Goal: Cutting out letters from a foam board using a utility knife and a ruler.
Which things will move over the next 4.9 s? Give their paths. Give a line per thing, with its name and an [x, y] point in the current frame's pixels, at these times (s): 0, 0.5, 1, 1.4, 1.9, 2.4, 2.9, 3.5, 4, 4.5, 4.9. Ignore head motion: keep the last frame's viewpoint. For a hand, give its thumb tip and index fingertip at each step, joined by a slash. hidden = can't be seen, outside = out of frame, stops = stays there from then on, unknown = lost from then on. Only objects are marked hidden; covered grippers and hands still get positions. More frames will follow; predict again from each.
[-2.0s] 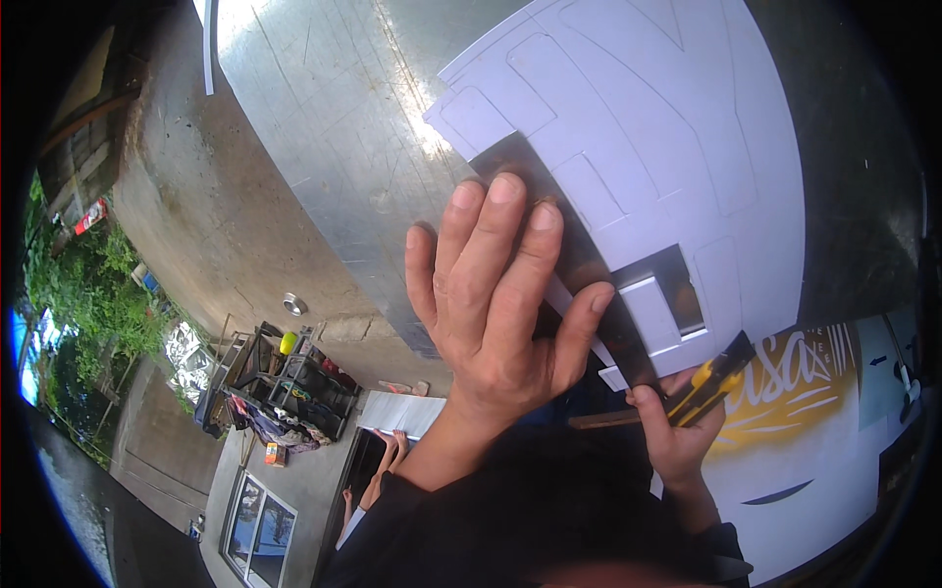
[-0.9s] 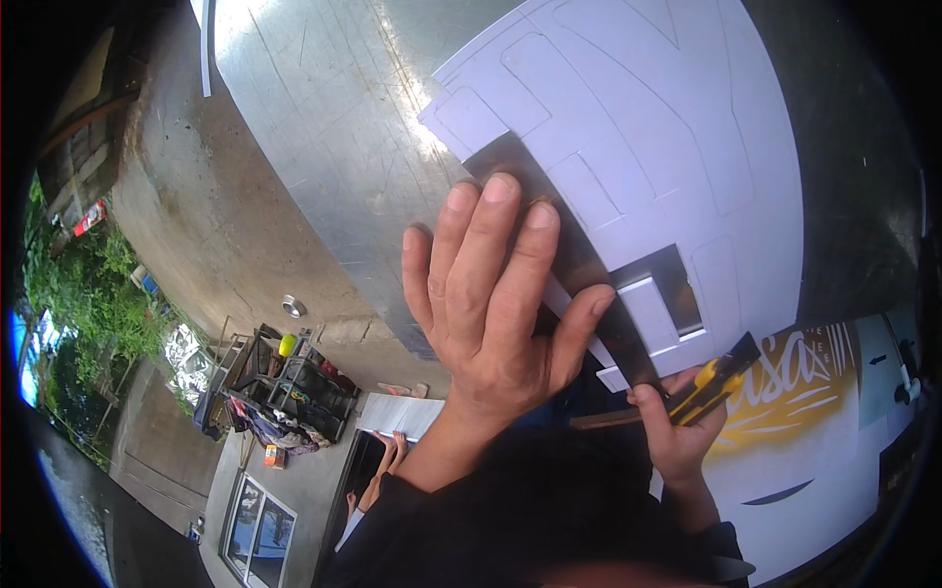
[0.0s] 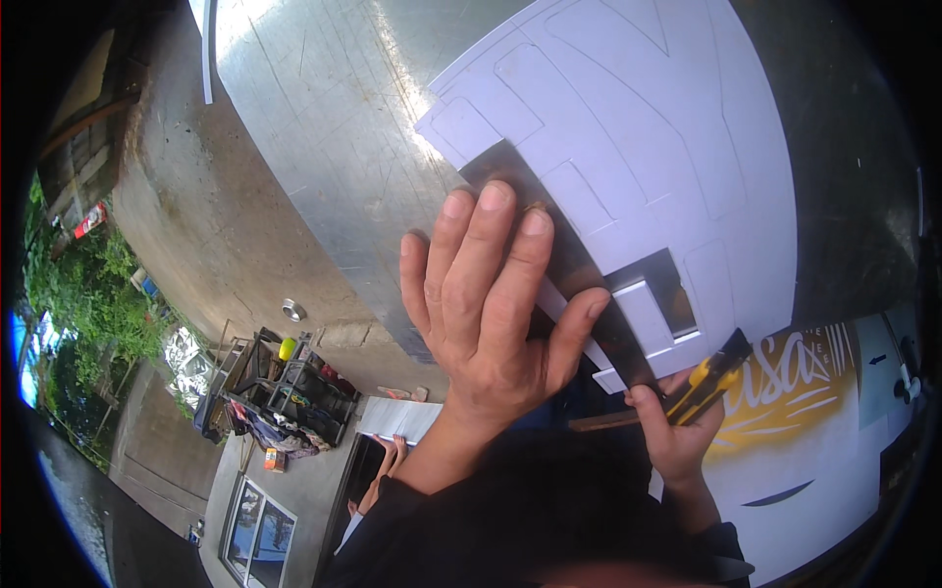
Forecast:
yellow and black utility knife: [709, 379] [707, 380] [718, 385] [728, 384] [727, 375] [726, 373] [726, 372] [724, 376] [730, 381] stops
left hand: [595, 289]/[529, 208] [587, 285]/[526, 208] [587, 283]/[524, 203] [596, 284]/[533, 204] [600, 288]/[534, 207] [617, 300]/[535, 210] unknown
right hand: [641, 389]/[664, 386] [639, 390]/[659, 390] [641, 394]/[670, 386] [651, 393]/[679, 383] [646, 386]/[671, 384] [649, 383]/[674, 384] [648, 383]/[670, 383] [645, 385]/[669, 385] [647, 391]/[676, 385] [653, 391]/[686, 379] [653, 387]/[685, 374]

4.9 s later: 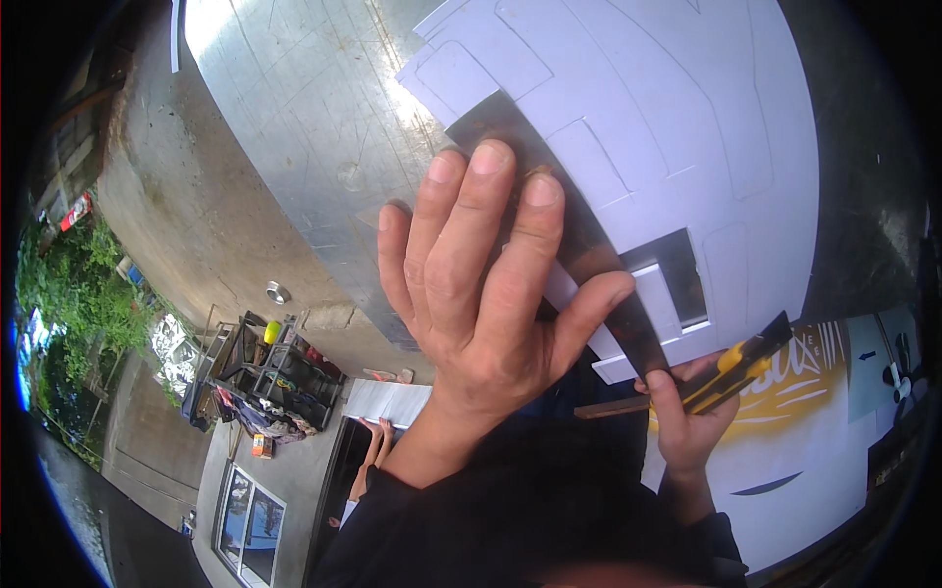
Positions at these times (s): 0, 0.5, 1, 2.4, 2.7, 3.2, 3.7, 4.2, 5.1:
yellow and black utility knife: [736, 367] [733, 360] [764, 373] [665, 252] [620, 236] [625, 232] stops
metal try square ruler: [593, 260] [589, 256] [610, 302] [601, 278] [589, 264] [598, 264] [597, 261] stops
left hand: [615, 274]/[533, 174] [610, 270]/[535, 176] [588, 253]/[542, 165] [587, 259]/[535, 174] [591, 261]/[540, 174] [605, 264]/[550, 173] [607, 267]/[554, 179] [609, 266]/[556, 179] unknown
right hand: [651, 376]/[685, 363] [648, 373]/[673, 365] [721, 396]/[740, 372] [683, 348]/[698, 281] [661, 336]/[646, 266] stops

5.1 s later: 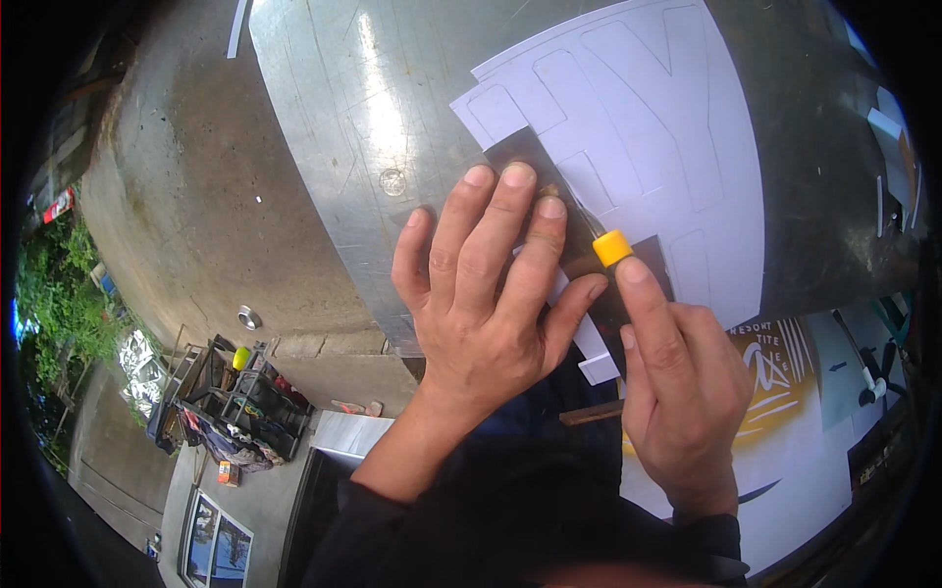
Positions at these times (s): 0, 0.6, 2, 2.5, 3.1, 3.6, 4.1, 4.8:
yellow and black utility knife: [611, 247] [609, 243] [606, 237] [617, 270] [624, 292] [611, 237] [597, 232] [622, 281]
right hand: [640, 336]/[629, 266] [642, 341]/[623, 264] [648, 343]/[628, 258] [652, 366]/[633, 291] [658, 377]/[640, 310] [651, 339]/[639, 262] [638, 331]/[618, 255] [658, 371]/[636, 296]

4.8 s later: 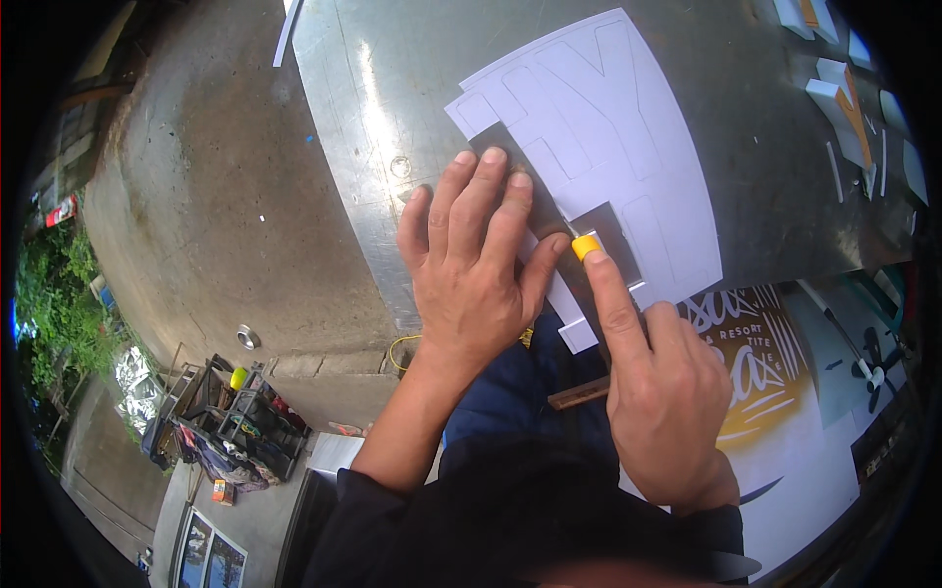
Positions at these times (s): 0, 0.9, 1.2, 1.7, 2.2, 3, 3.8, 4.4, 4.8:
yellow and black utility knife: [586, 245] [567, 196] [563, 200] [564, 194] [556, 199] [565, 215] [610, 243] [558, 199] [556, 196]
metal try square ruler: [561, 244] [558, 238] [558, 240] [560, 237] [556, 235] [554, 237] [574, 259] [562, 242] [554, 230]
right hand: [629, 326]/[597, 254] [615, 285]/[586, 210] [607, 289]/[580, 213] [606, 284]/[580, 206] [602, 286]/[569, 211] [618, 303]/[576, 224] [635, 332]/[611, 252] [607, 287]/[571, 212] [606, 289]/[566, 205]

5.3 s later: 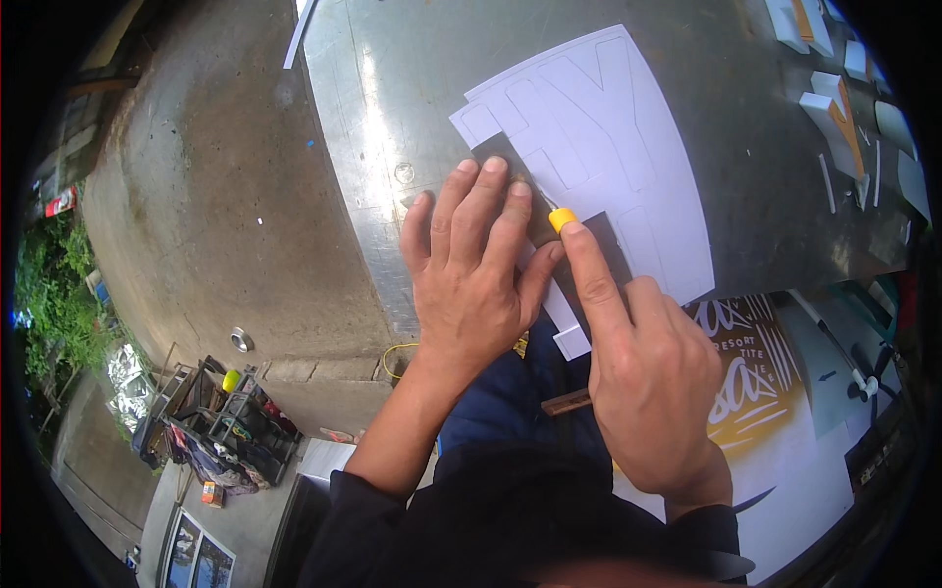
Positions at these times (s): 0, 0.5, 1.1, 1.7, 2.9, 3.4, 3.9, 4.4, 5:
yellow and black utility knife: [561, 219] [582, 255] [595, 248] [551, 202] [573, 244] [680, 338] [646, 325] [695, 452] [671, 439]
metal try square ruler: [551, 241] [561, 260] [565, 267] [544, 241] [550, 252] [573, 283] [574, 281] [664, 414] [646, 346]
white foam board with traced letters: [590, 172] [590, 172] [590, 172] [590, 172] [590, 172] [590, 172] [590, 172] [602, 185] [590, 149]
left hand: [550, 246]/[522, 188] [550, 246]/[522, 188] [548, 238]/[518, 182] [548, 238]/[519, 182] [546, 234]/[517, 178] [542, 221]/[510, 168] [538, 219]/[504, 159] [531, 207]/[581, 122] [544, 216]/[557, 113]
right hand: [609, 310]/[574, 230] [624, 339]/[591, 263] [626, 340]/[604, 263] [595, 291]/[560, 213] [604, 332]/[588, 256] [655, 363]/[683, 349] [609, 349]/[624, 330] [651, 451]/[670, 442] [627, 445]/[648, 430]

